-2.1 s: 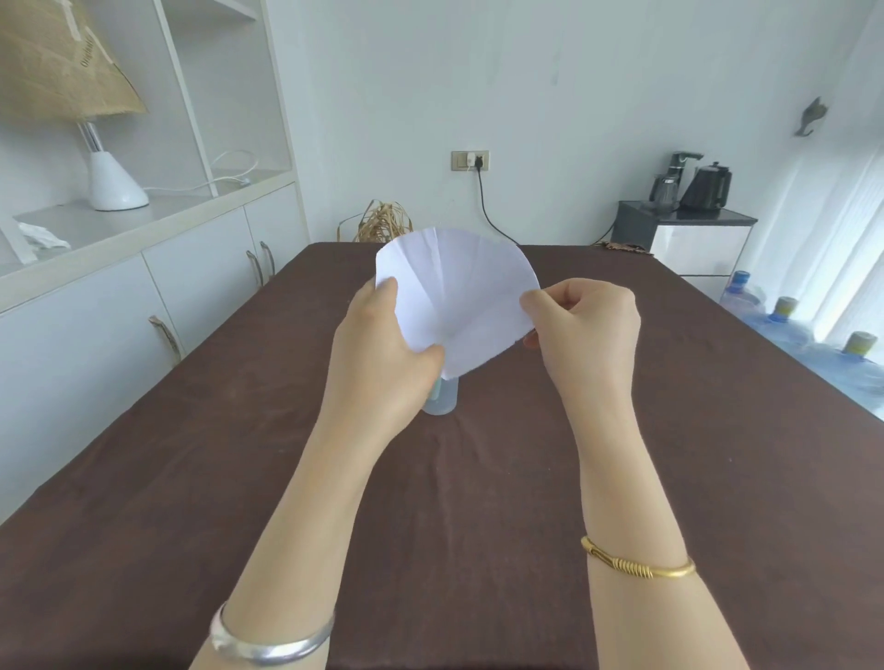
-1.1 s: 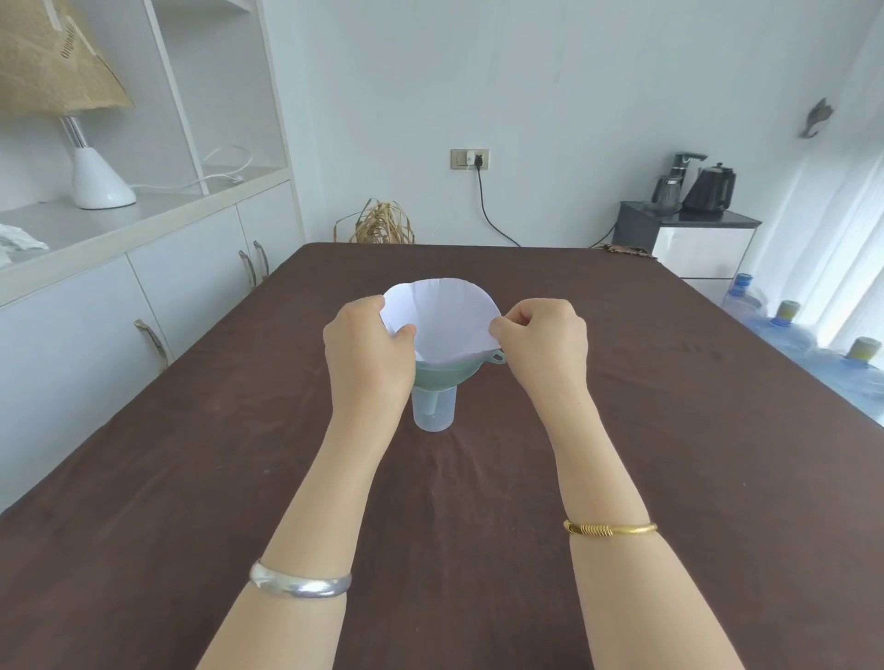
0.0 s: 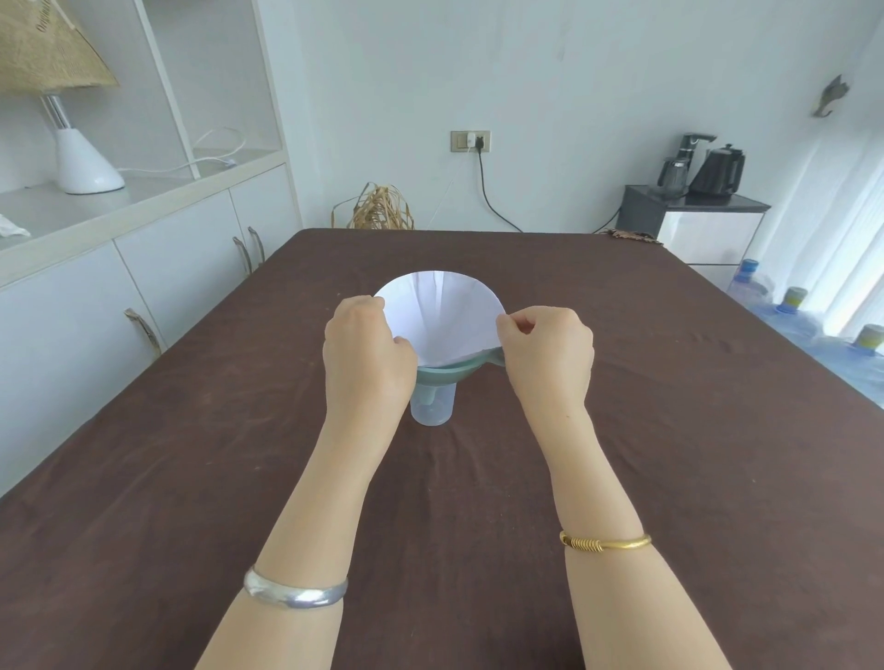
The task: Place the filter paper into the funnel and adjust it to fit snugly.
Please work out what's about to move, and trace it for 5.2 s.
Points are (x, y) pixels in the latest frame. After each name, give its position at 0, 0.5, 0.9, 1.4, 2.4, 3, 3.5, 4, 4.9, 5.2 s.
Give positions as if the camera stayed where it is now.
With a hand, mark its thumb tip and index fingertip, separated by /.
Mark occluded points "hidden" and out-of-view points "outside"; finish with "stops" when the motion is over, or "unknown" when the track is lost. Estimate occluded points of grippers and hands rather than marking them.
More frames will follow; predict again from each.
white filter paper cone: (441, 318) (437, 324) (438, 329) (436, 334) (443, 341) (445, 347) (446, 351) (445, 353) (443, 363) (442, 362)
left hand: (379, 339)/(372, 298) (392, 350)/(356, 280) (393, 357)/(370, 289) (367, 347)/(366, 339) (367, 334)/(376, 351) (371, 356)/(384, 354) (447, 309)/(436, 280) (445, 296)/(441, 298) (486, 327)/(485, 320) (486, 317)/(492, 317)
right hand: (517, 324)/(509, 353) (515, 340)/(525, 350) (503, 329)/(497, 342) (502, 336)/(501, 344) (513, 337)/(512, 350) (515, 335)/(532, 355) (511, 331)/(532, 357) (508, 325)/(518, 357) (501, 320)/(529, 358) (506, 326)/(528, 359)

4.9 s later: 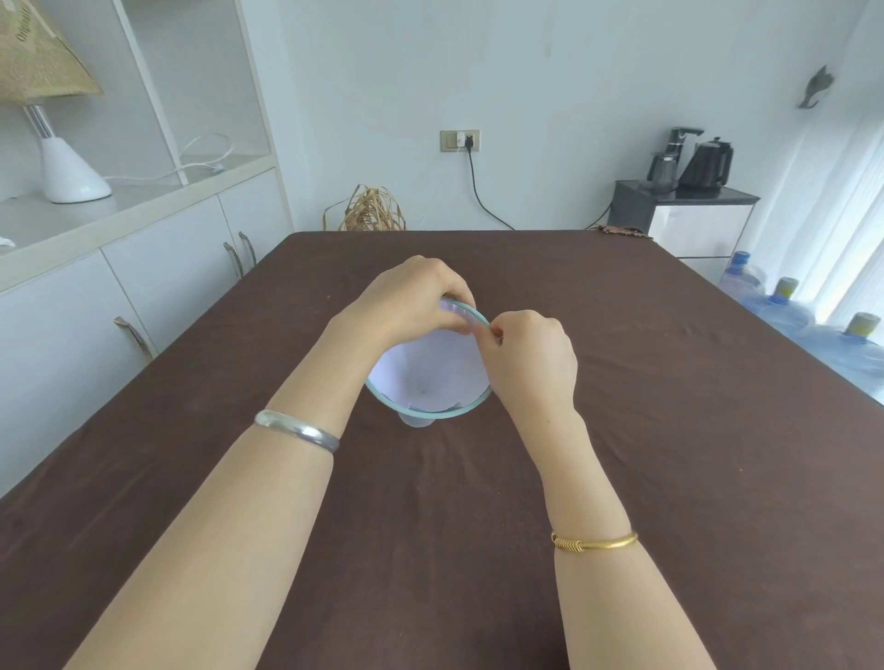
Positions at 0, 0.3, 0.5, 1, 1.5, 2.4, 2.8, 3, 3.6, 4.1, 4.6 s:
left hand: (472, 326)/(471, 318) (472, 316)/(477, 315) (469, 310)/(474, 316) (452, 301)/(452, 305) (447, 302)/(437, 311) (419, 297)/(412, 311) (404, 299)/(402, 313) (389, 306)/(404, 280) (387, 308)/(408, 280) (384, 305)/(402, 277) (374, 324)/(376, 283)
right hand: (486, 318)/(514, 354) (492, 323)/(514, 355) (492, 322)/(516, 357) (499, 331)/(516, 357) (504, 339)/(521, 358) (492, 328)/(508, 342) (497, 337)/(511, 341) (501, 333)/(512, 339) (504, 333)/(515, 340) stops

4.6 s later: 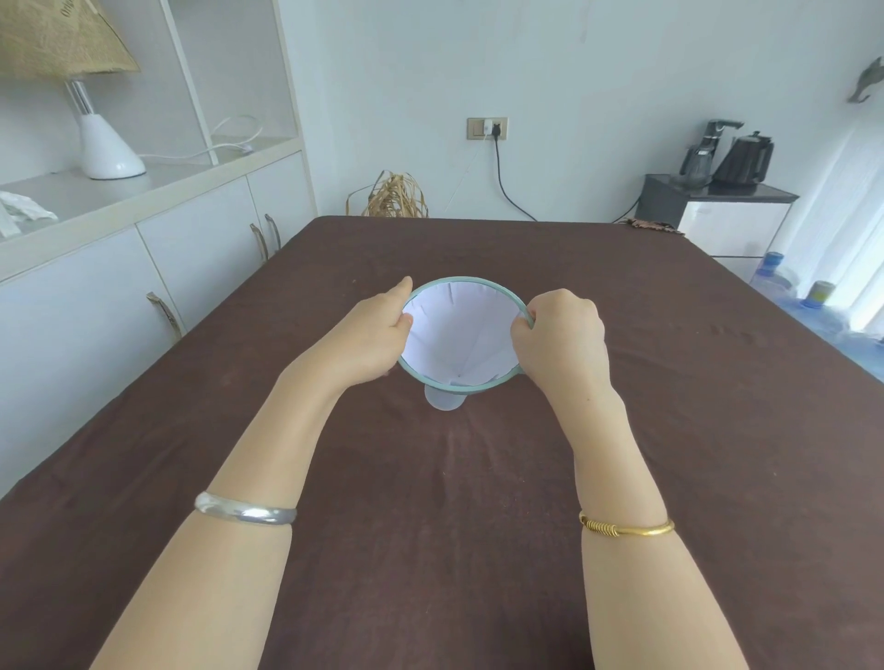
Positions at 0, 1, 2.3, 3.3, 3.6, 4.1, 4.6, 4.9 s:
white filter paper cone: (461, 334) (464, 331) (454, 329) (451, 323) (446, 323) (445, 327) (443, 325) (441, 338)
green plastic funnel: (461, 343) (462, 342) (454, 342) (450, 338) (447, 338) (444, 341) stops
left hand: (405, 308)/(407, 267) (428, 315)/(407, 349) (451, 340)/(428, 374) (491, 374)/(471, 383) (497, 375)/(471, 395) (501, 375)/(464, 391) (511, 366)/(496, 393) (413, 338)/(385, 325)
right hand: (541, 327)/(550, 334) (544, 327)/(553, 333) (534, 327)/(542, 334) (532, 327)/(542, 335) (530, 329)/(539, 335) (528, 331)/(539, 337) (524, 332)/(537, 334) (521, 332)/(532, 335)

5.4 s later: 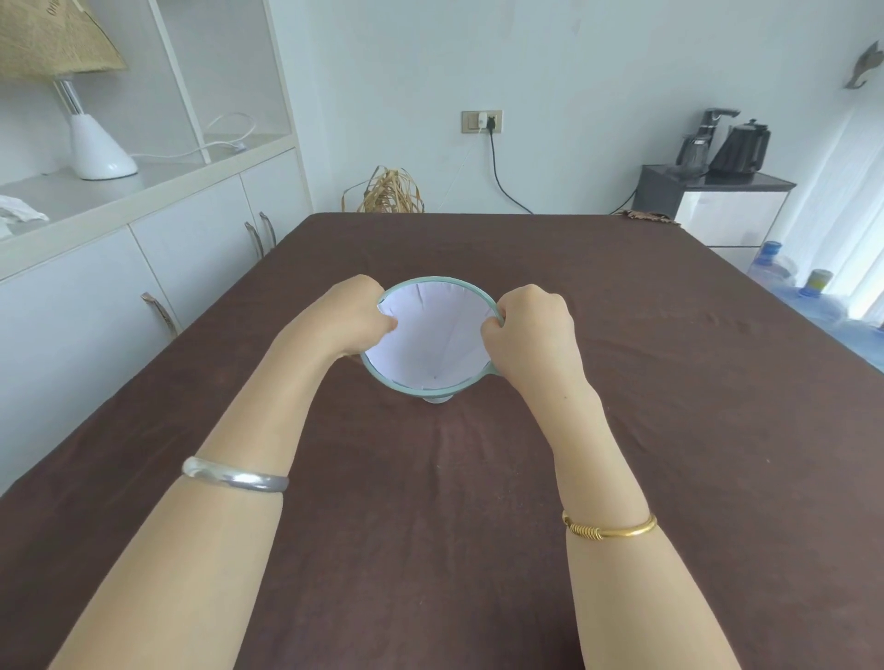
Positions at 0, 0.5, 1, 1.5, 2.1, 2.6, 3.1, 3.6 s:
white filter paper cone: (431, 336) (434, 335) (437, 314) (439, 308) (445, 307) (445, 302) (447, 301) (436, 304)
green plastic funnel: (431, 344) (434, 343) (437, 335) (438, 334) (442, 332) stops
left hand: (386, 317)/(368, 318) (390, 289)/(385, 320) (445, 323)/(409, 363) (451, 311)/(413, 348) (456, 305)/(415, 343) (446, 298)/(419, 331) (425, 277)/(418, 301) (398, 301)/(366, 254)
right hand: (512, 325)/(521, 330) (516, 326)/(525, 330) (508, 327)/(523, 331) (507, 316)/(526, 328) (508, 316)/(529, 329) (501, 300)/(517, 332) (510, 280)/(513, 328) (503, 290)/(511, 336)

